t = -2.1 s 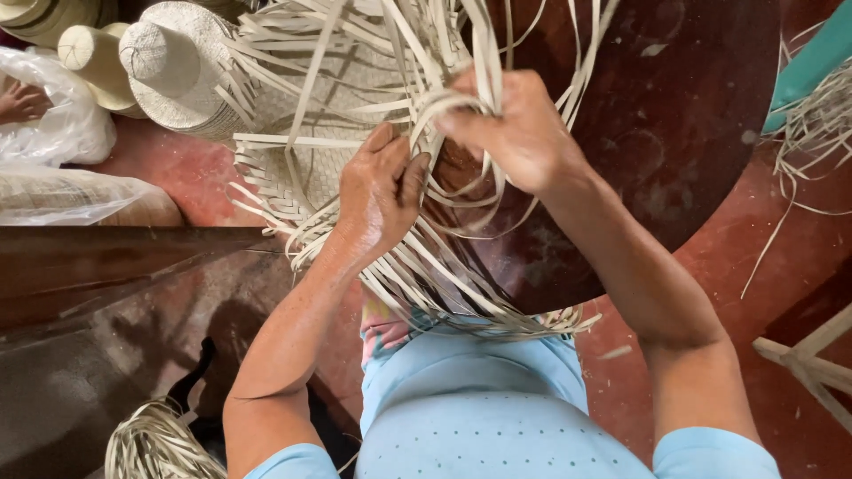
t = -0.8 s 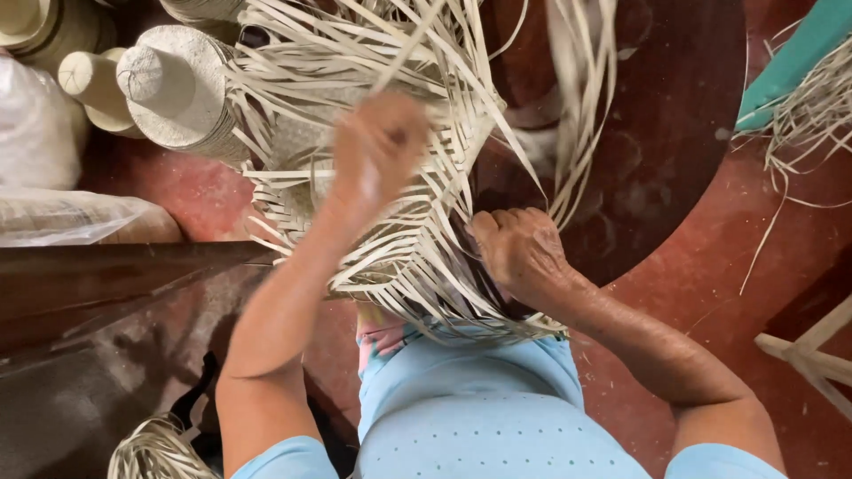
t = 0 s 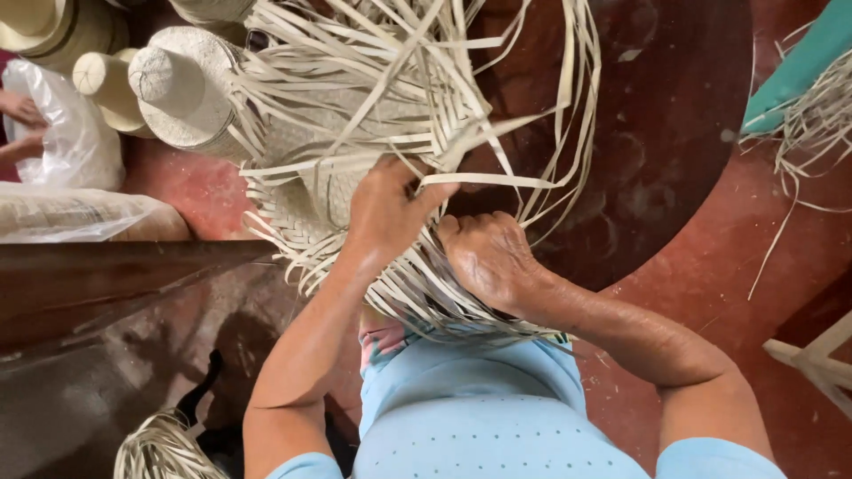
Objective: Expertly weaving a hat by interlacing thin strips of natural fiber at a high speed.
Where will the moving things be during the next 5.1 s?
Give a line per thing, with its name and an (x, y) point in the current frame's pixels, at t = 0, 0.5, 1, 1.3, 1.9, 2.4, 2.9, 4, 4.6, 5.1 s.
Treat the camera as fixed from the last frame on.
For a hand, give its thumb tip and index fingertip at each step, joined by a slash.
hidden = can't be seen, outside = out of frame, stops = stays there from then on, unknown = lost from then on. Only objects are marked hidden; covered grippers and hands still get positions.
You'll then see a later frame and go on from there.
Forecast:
partly woven straw hat: (370, 157) (369, 158) (355, 160) (359, 157) (353, 166) (354, 161) (357, 156) (356, 161) (350, 161) (346, 157)
left hand: (460, 192)/(428, 195) (440, 172)/(407, 185) (443, 155)/(419, 181) (422, 162)/(414, 171) (391, 279)/(405, 224) (80, 202)/outside (400, 195)/(370, 182) (401, 194)/(384, 197) (384, 193)/(379, 212) (399, 190)/(390, 201)
right hand: (455, 238)/(456, 242) (445, 179)/(435, 163) (422, 204)/(426, 194) (402, 296)/(394, 296) (436, 189)/(445, 180) (434, 202)/(468, 224) (430, 205)/(460, 225) (423, 206)/(454, 225) (386, 180)/(374, 177) (386, 168)/(373, 174)

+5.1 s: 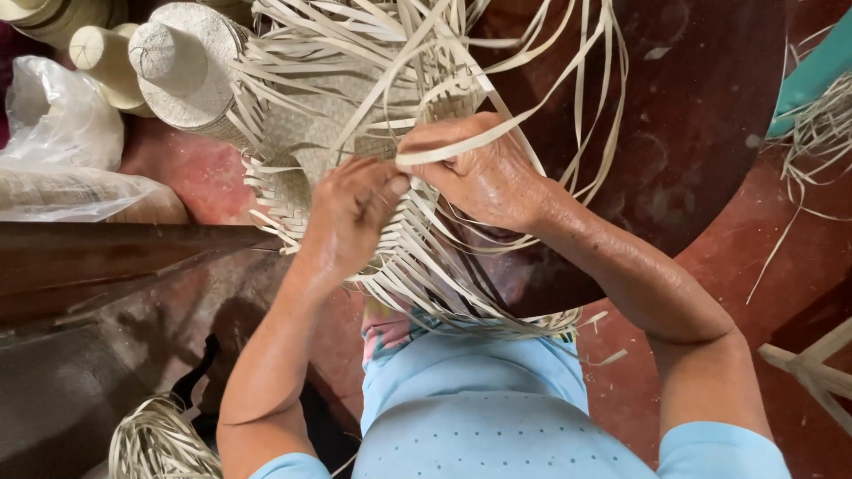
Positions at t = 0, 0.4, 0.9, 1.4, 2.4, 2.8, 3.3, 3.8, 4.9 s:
left hand: (419, 185)/(409, 196) (417, 177)/(417, 185) (422, 178)/(426, 187) (420, 176)/(424, 180) (427, 177)/(413, 200) (432, 171)/(415, 196) (427, 171)/(410, 198) (444, 184)/(421, 198) (451, 166)/(434, 191)
right hand: (409, 162)/(395, 168) (429, 208)/(420, 210) (448, 206)/(445, 210) (449, 213)/(442, 211) (423, 144)/(421, 149) (449, 214)/(439, 210) (443, 210)/(439, 208) (468, 160)/(441, 146) (456, 228)/(453, 208)

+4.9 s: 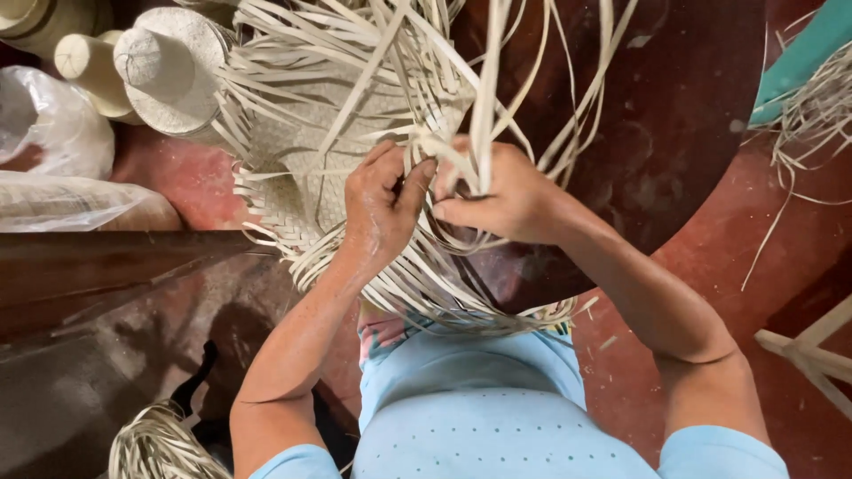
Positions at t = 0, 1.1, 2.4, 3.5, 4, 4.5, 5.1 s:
left hand: (434, 158)/(419, 184) (422, 157)/(416, 183) (441, 164)/(441, 161) (437, 189)/(412, 189) (452, 159)/(425, 153) (437, 150)/(416, 138) (436, 129)/(426, 130)
right hand: (442, 221)/(438, 201) (429, 141)/(424, 132) (519, 269)/(497, 238) (459, 234)/(475, 241) (451, 227)/(457, 223) (434, 170)/(429, 150) (412, 294)/(410, 295)

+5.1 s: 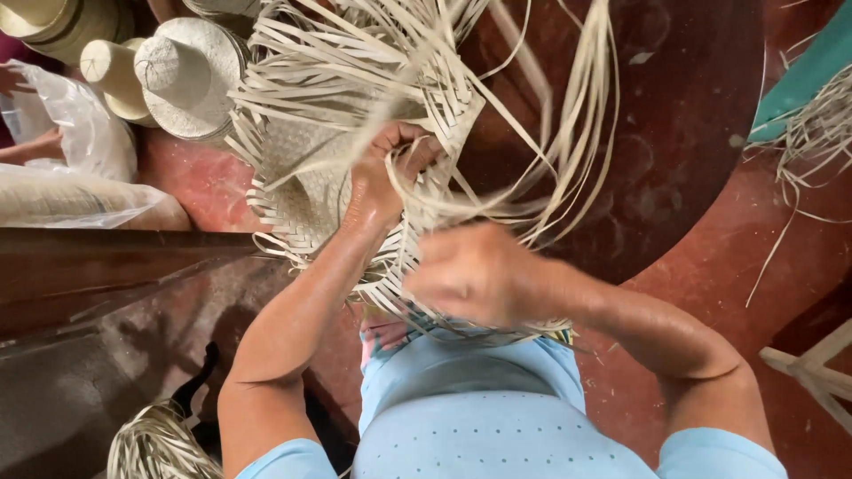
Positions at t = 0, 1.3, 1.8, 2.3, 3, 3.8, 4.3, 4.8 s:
left hand: (445, 140)/(435, 141) (39, 234)/(37, 271) (413, 184)/(402, 194) (401, 190)/(397, 203) (413, 191)/(406, 200) (418, 181)/(423, 186) (418, 178)/(421, 188) (424, 187)/(417, 192)
right hand: (418, 296)/(415, 297) (458, 201)/(459, 168) (440, 208)/(464, 227) (424, 175)/(409, 168) (409, 173)/(396, 179) (447, 208)/(470, 222) (443, 197)/(444, 201) (444, 175)/(413, 162)

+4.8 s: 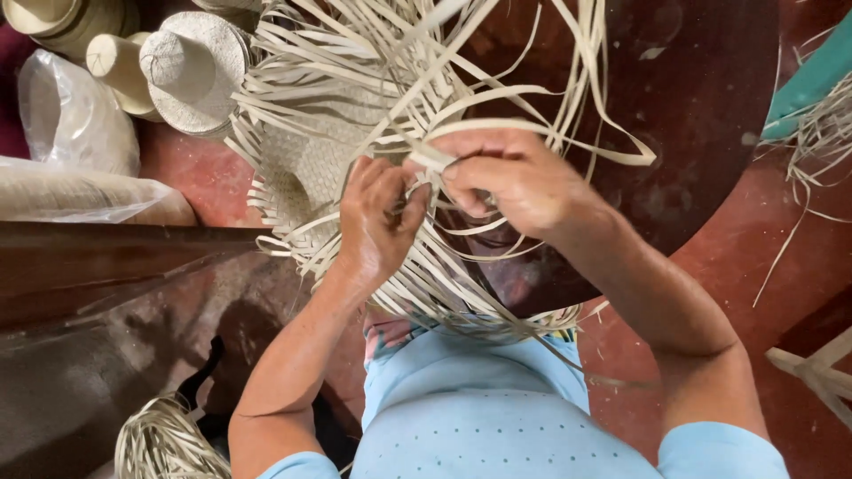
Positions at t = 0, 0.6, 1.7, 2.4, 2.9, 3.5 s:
left hand: (429, 184)/(421, 190) (411, 167)/(406, 198) (436, 179)/(420, 192) (434, 166)/(416, 193) (432, 165)/(413, 195) (440, 159)/(422, 190)
right hand: (449, 173)/(418, 159) (442, 196)/(440, 194) (465, 154)/(438, 137) (436, 155)/(441, 147) (429, 176)/(424, 164) (465, 168)/(466, 185)

